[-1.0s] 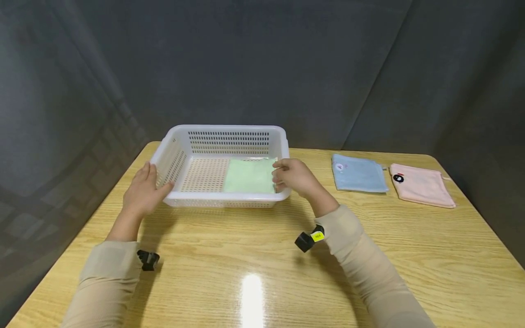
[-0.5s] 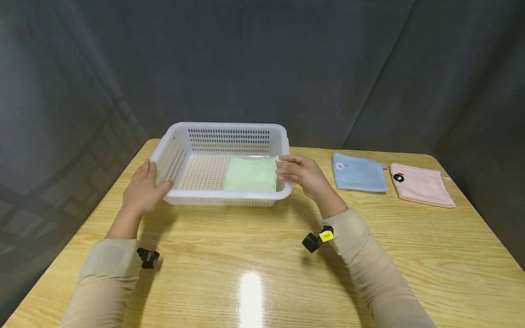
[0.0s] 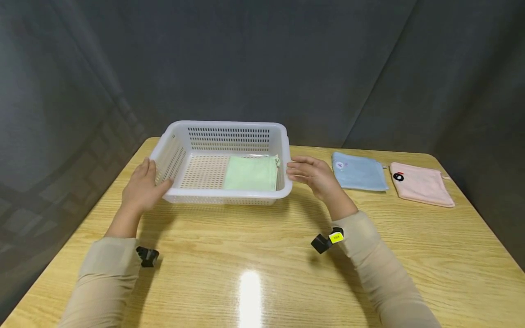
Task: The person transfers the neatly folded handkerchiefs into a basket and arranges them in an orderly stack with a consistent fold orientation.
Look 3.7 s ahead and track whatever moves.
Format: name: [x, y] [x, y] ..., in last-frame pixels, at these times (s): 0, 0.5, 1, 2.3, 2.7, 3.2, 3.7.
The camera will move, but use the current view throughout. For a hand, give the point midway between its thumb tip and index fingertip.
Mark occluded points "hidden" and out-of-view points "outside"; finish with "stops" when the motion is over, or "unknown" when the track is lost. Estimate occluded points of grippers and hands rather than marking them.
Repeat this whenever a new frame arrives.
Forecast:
right hand: [296, 161] [306, 163] [315, 168] [343, 180] [351, 182] [363, 184] [374, 190]

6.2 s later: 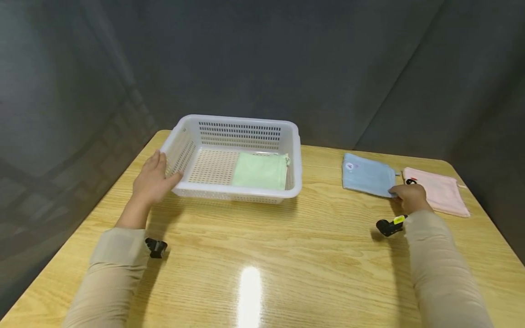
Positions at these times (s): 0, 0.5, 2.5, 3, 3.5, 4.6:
folded blue handkerchief: [369, 176] hidden [362, 169] hidden hidden [345, 143]

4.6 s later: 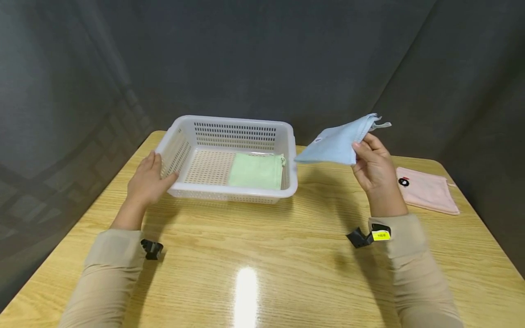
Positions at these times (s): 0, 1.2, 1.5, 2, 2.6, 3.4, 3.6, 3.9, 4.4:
folded blue handkerchief: [338, 144] [297, 151] [291, 152] [280, 153] [263, 156] [251, 157] [248, 157] [247, 160] [252, 166]
right hand: [360, 136] [319, 142] [312, 144] [300, 146] [281, 146] [267, 144] [263, 145] [262, 147] [273, 158]

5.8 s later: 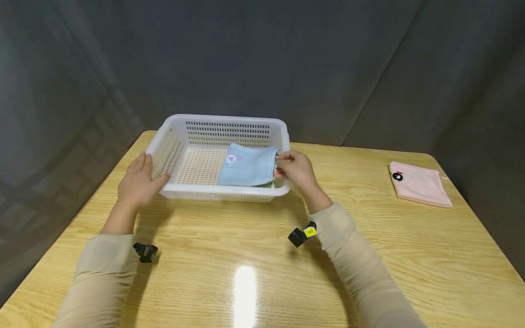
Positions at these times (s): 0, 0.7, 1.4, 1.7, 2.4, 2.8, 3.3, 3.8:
right hand: [280, 161] [286, 160] [302, 159] [312, 161] [337, 166] [355, 170] [370, 175] [385, 180]

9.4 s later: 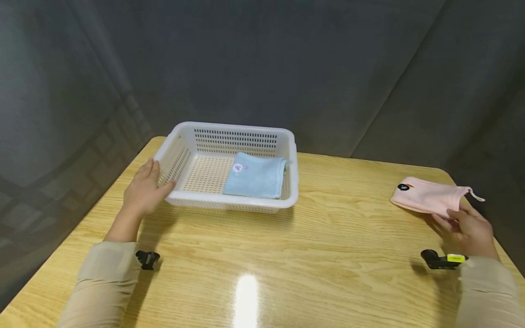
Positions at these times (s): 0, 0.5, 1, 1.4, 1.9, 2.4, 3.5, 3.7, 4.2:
folded pink handkerchief: [429, 198] [430, 195] [421, 189] [414, 184] [401, 179] [390, 173] [361, 166] [353, 162] [336, 159]
right hand: [460, 202] [460, 197] [453, 191] [446, 185] [430, 179] [418, 173] [388, 162] [380, 159] [364, 156]

